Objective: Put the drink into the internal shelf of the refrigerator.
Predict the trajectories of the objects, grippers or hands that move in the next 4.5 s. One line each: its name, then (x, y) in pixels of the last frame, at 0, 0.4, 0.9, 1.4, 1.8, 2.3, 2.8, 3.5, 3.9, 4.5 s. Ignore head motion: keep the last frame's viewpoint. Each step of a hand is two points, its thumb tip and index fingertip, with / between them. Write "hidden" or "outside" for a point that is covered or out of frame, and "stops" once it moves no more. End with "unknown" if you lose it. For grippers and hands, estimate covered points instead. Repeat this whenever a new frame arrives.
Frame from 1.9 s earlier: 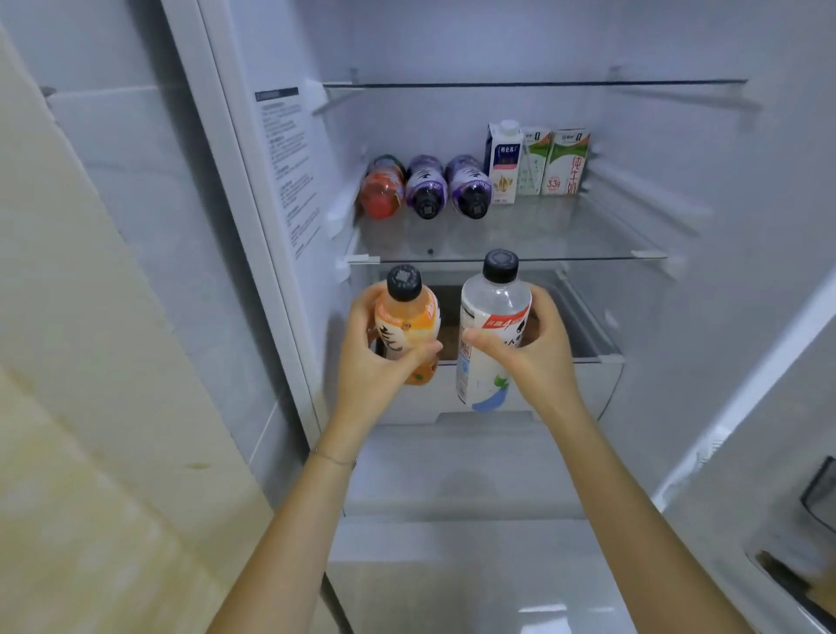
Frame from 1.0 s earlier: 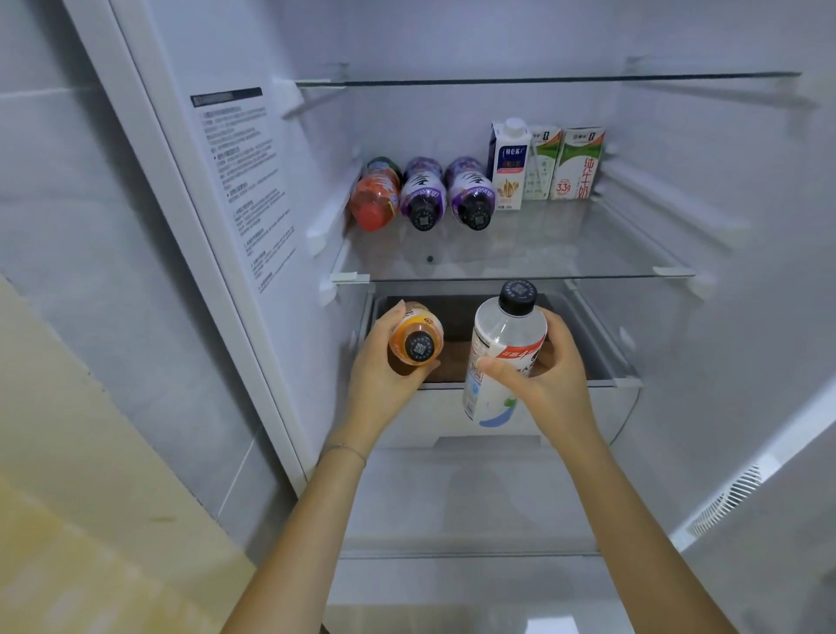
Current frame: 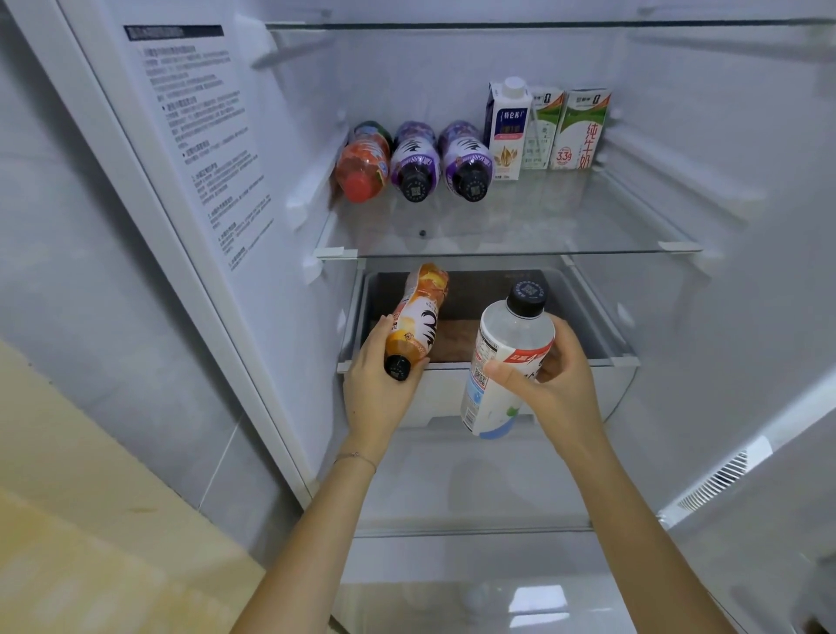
orange drink bottle with black cap: (417, 319) (415, 304) (390, 280) (384, 270) (380, 265) (380, 266) (373, 271) stops
clear bottle with white and red label: (507, 362) (510, 364) (509, 364) (509, 364) (509, 362) (510, 355) (481, 311) (441, 314) (431, 292) (414, 276)
left hand: (428, 361)/(390, 319) (423, 340)/(393, 302) (400, 310)/(375, 288) (392, 299)/(371, 280) (389, 295)/(369, 278) (387, 294)/(367, 272) (421, 284)/(414, 267) (465, 347)/(448, 285) (449, 351)/(428, 296) (426, 317)/(398, 278)
right hand: (488, 364)/(521, 316) (491, 366)/(524, 318) (492, 366)/(521, 316) (493, 364)/(522, 314) (493, 364)/(522, 312) (485, 365)/(519, 307) (454, 329)/(494, 270) (433, 338)/(435, 282) (445, 350)/(442, 297) (414, 330)/(420, 278)

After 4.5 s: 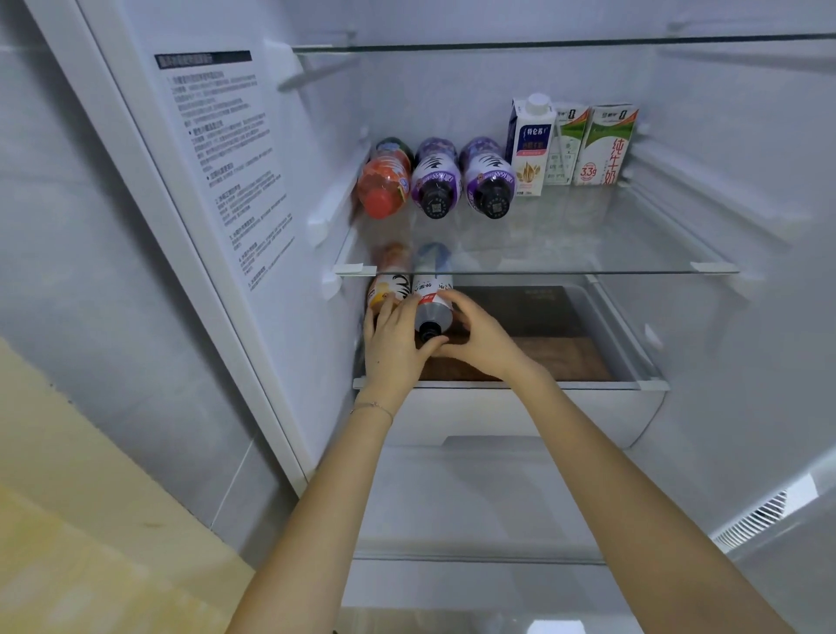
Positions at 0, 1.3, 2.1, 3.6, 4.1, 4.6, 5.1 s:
left hand: (444, 334)/(416, 293) (485, 365)/(472, 316) outside unknown
right hand: (431, 347)/(438, 293) (500, 367)/(526, 315) outside unknown

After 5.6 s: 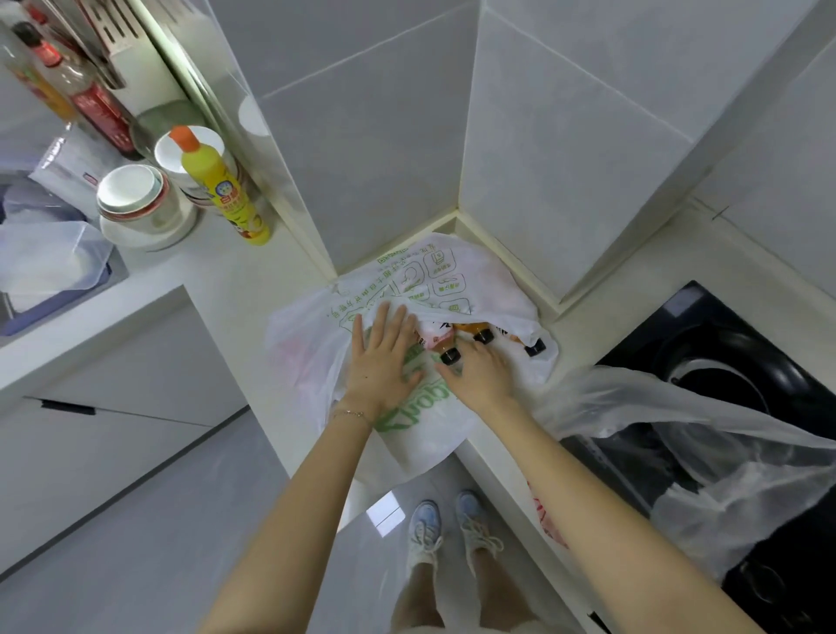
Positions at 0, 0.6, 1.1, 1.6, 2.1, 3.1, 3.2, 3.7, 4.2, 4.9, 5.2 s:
pink drink bottle with black cap: (438, 336) (436, 342) (411, 378) (403, 383) (404, 384) (404, 382) (405, 384) (429, 369) (438, 362) stops
pink drink bottle with black cap: hidden hidden hidden hidden hidden (290, 514) (290, 514) (290, 514) (290, 514) (274, 494) (276, 503)
left hand: (427, 363)/(410, 309) (427, 377)/(424, 321) (434, 387)/(409, 349) (427, 398)/(396, 354) (369, 402)/(320, 367) (352, 415)/(311, 386) (350, 418)/(312, 388) (363, 417)/(333, 378) (365, 419)/(326, 378) (361, 418)/(323, 374) (366, 417)/(380, 379)
right hand: (436, 361)/(455, 344) (435, 366)/(452, 351) (419, 364)/(431, 339) (453, 362)/(463, 327) (446, 367)/(459, 318) (415, 406)/(427, 380) (403, 419)/(417, 380) (410, 398)/(434, 353) (414, 409)/(445, 397) (386, 411)/(406, 396) (376, 417)/(379, 419)

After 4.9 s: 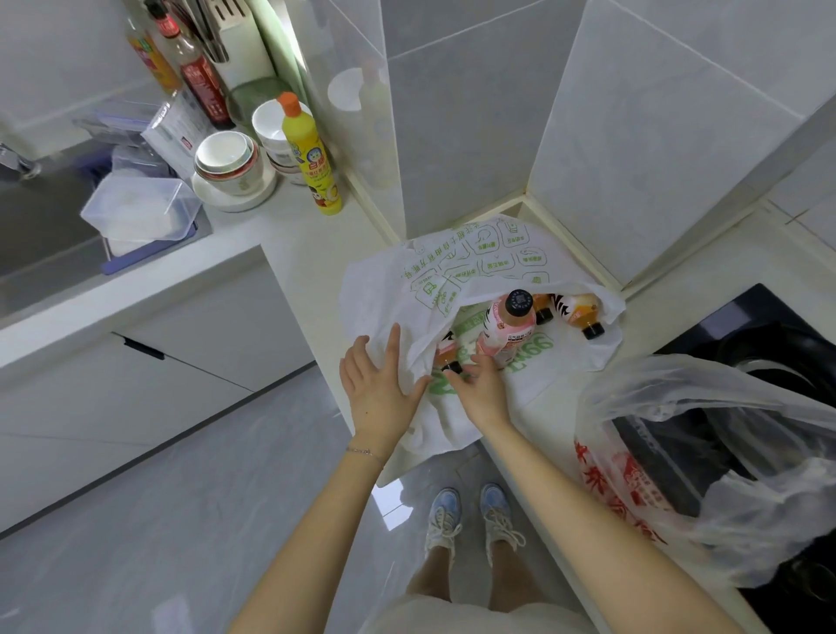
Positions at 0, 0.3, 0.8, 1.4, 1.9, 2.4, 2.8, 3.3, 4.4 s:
pink drink bottle with black cap: (506, 329) (506, 329) (506, 329) (510, 325) (507, 326) (520, 346) (474, 440) outside hidden
pink drink bottle with black cap: (445, 350) (443, 361) (481, 341) (556, 357) (503, 337) (592, 514) outside hidden hidden
left hand: (427, 372)/(395, 329) (432, 373)/(449, 338) (445, 375)/(438, 320) (479, 345)/(452, 316) (467, 358)/(435, 314) (473, 381)/(438, 345) (447, 503)/(385, 486) outside unknown
right hand: (446, 374)/(463, 363) (435, 379)/(438, 380) (455, 367)/(468, 350) (492, 338)/(534, 293) (480, 352)/(514, 307) (491, 372)/(520, 319) (462, 484)/(461, 416) outside unknown

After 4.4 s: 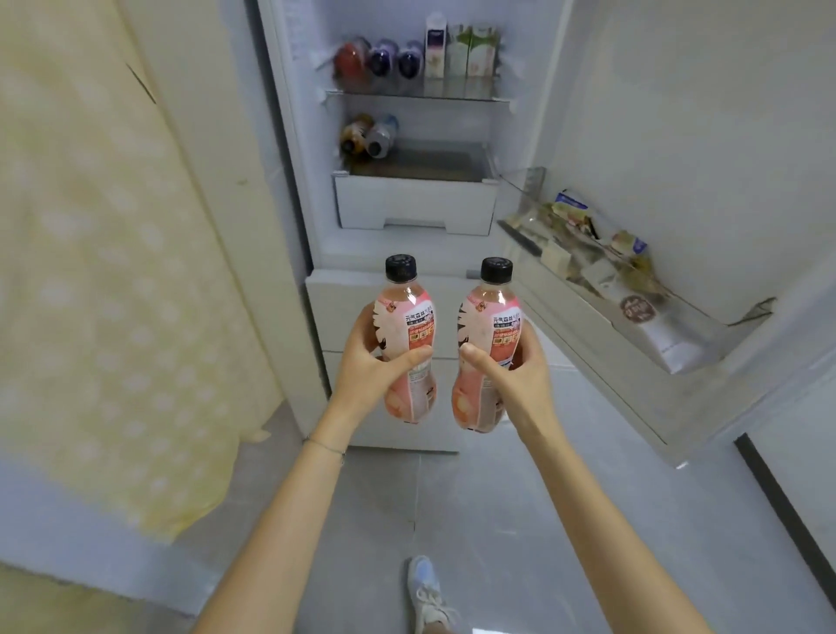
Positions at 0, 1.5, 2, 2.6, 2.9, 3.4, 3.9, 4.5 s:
pink drink bottle with black cap: (486, 345) (431, 129) (433, 134) (430, 140) (431, 139) (435, 148) (440, 155) (440, 157)
pink drink bottle with black cap: (405, 340) (388, 119) (396, 129) (397, 124) (399, 121) (403, 132) (402, 138) (402, 139)
left hand: (429, 350)/(403, 307) (397, 139)/(387, 101) (405, 147)/(398, 110) (409, 139)/(395, 108) (411, 132)/(396, 100) (410, 143)/(406, 114) (406, 158)/(400, 129) (409, 165)/(404, 136)
right hand: (460, 347)/(488, 319) (411, 129)/(438, 116) (413, 139)/(438, 119) (411, 136)/(437, 129) (414, 134)/(438, 129) (416, 141)/(441, 139) (424, 155)/(445, 141) (422, 154)/(445, 144)

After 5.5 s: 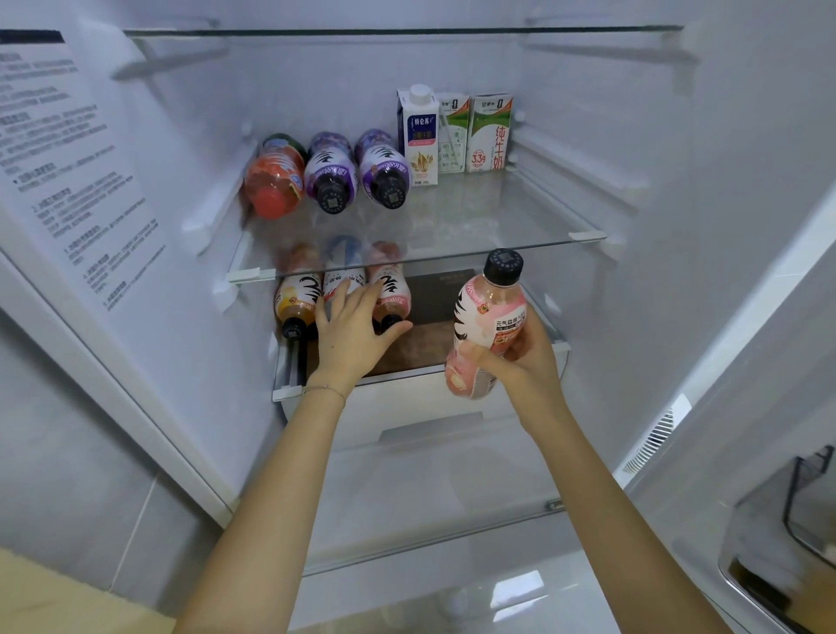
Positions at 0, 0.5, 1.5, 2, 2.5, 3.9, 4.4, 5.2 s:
pink drink bottle with black cap: (486, 325) (468, 314) (447, 305) (439, 298) (431, 293) (438, 274) (438, 274) hidden
left hand: (406, 317)/(377, 280) (405, 309)/(372, 274) (464, 335)/(438, 274) (456, 338)/(431, 283) (442, 335)/(425, 280) (476, 357)/(459, 298) (689, 531)/(640, 408) unknown
right hand: (458, 351)/(486, 297) (441, 349)/(469, 286) (433, 325)/(442, 278) (447, 350)/(453, 294) (432, 352)/(444, 289) (475, 369)/(494, 299) (748, 593)/(788, 459) unknown

